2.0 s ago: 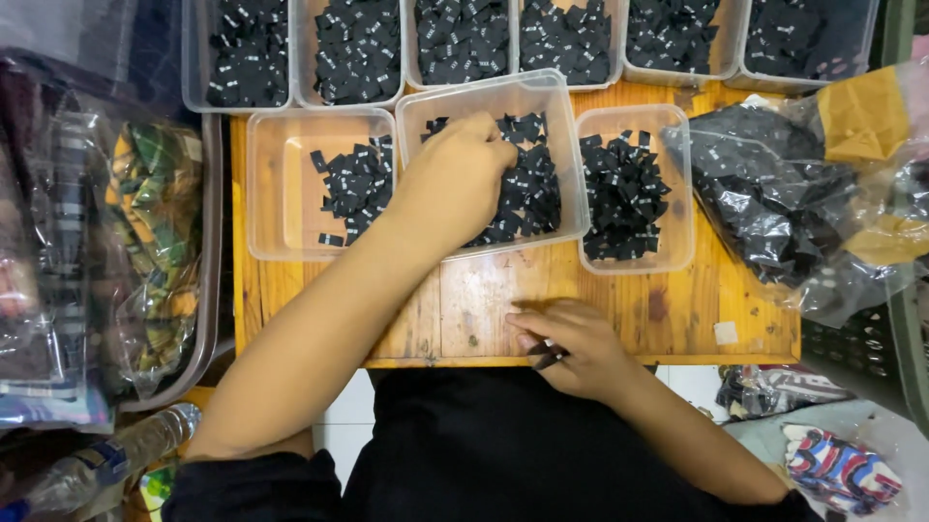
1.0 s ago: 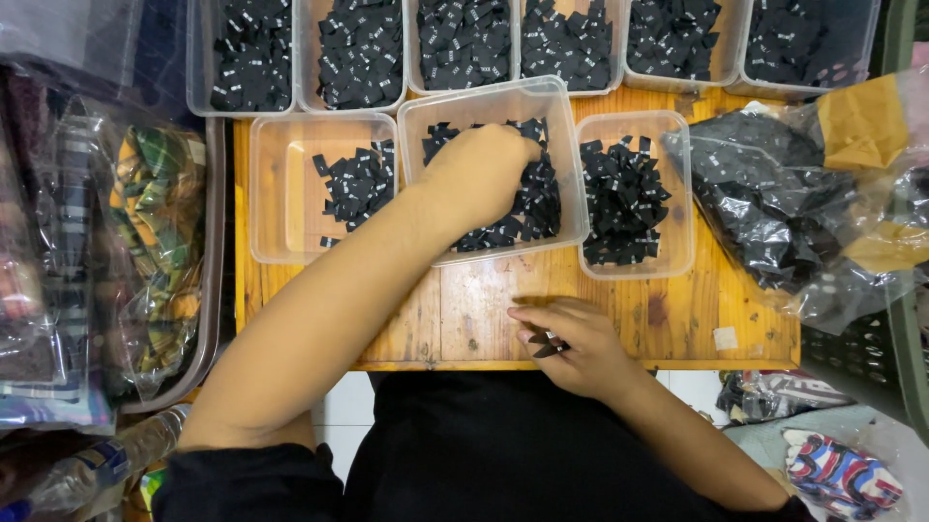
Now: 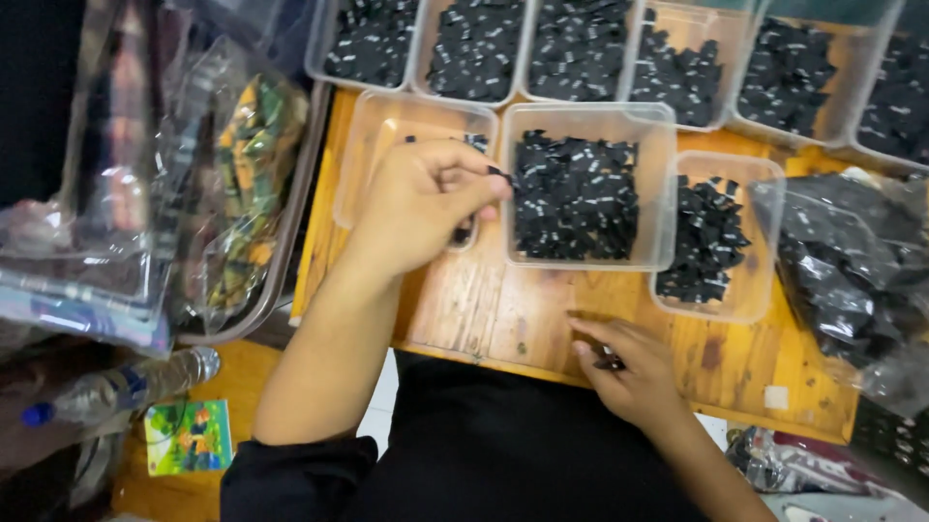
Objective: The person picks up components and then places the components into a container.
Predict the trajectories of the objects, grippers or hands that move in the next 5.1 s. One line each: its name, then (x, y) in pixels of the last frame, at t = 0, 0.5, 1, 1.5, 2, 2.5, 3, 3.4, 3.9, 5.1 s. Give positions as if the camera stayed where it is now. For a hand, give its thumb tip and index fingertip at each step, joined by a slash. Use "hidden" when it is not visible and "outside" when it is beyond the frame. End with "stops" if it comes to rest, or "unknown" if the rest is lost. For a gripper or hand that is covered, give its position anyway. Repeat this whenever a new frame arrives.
black thread snips: (608, 358) (600, 354) (568, 352) (603, 355) (606, 355) (594, 353) (580, 355) stops
left hand: (502, 188)/(502, 174) (428, 189)/(431, 196) (667, 266)/(676, 271) (731, 266)/(748, 258) (734, 266)/(769, 243) (611, 244)/(619, 230) (551, 183)/(567, 176) (543, 185)/(563, 195) (556, 191)/(582, 185) (578, 157)/(605, 182)
right hand: (578, 345)/(571, 324) (568, 344)/(564, 322) (549, 349)/(554, 326) (593, 341)/(588, 325) (594, 343)/(591, 324) (575, 340)/(571, 322) (553, 356)/(556, 321) (558, 352)/(560, 322) (560, 352)/(559, 323) (566, 350)/(560, 323)

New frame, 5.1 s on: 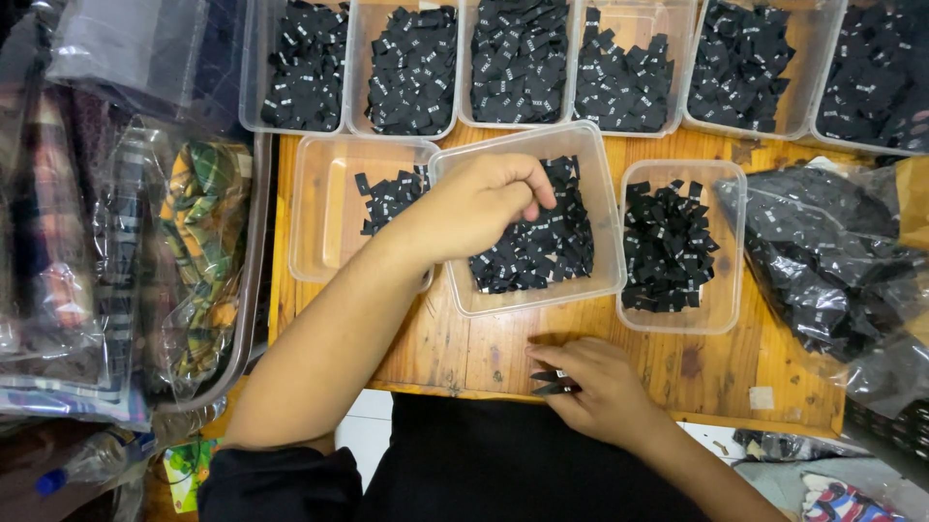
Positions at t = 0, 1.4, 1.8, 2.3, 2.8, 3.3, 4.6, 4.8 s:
small black label: hidden hidden hidden (532, 193) (515, 181) (492, 183) hidden hidden
left hand: (519, 190)/(552, 210) (519, 201)/(526, 208) (529, 202)/(536, 207) (546, 212)/(536, 213) (500, 185)/(530, 169) (482, 143)/(507, 182) (348, 185)/(387, 164) (466, 208)/(476, 197)

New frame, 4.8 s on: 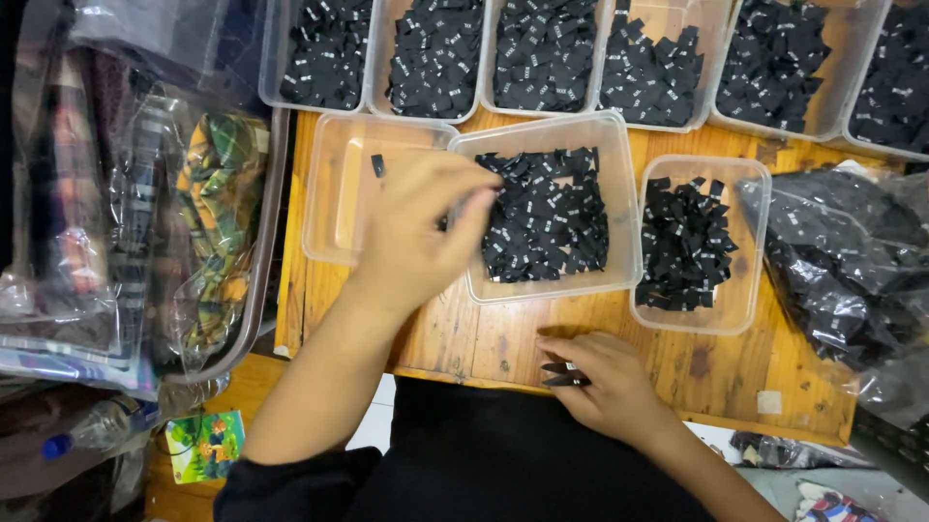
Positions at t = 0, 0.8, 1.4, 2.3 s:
left hand: (489, 194)/(500, 183) (539, 208)/(543, 217) (556, 203)/(575, 198) (512, 146)/(573, 159)

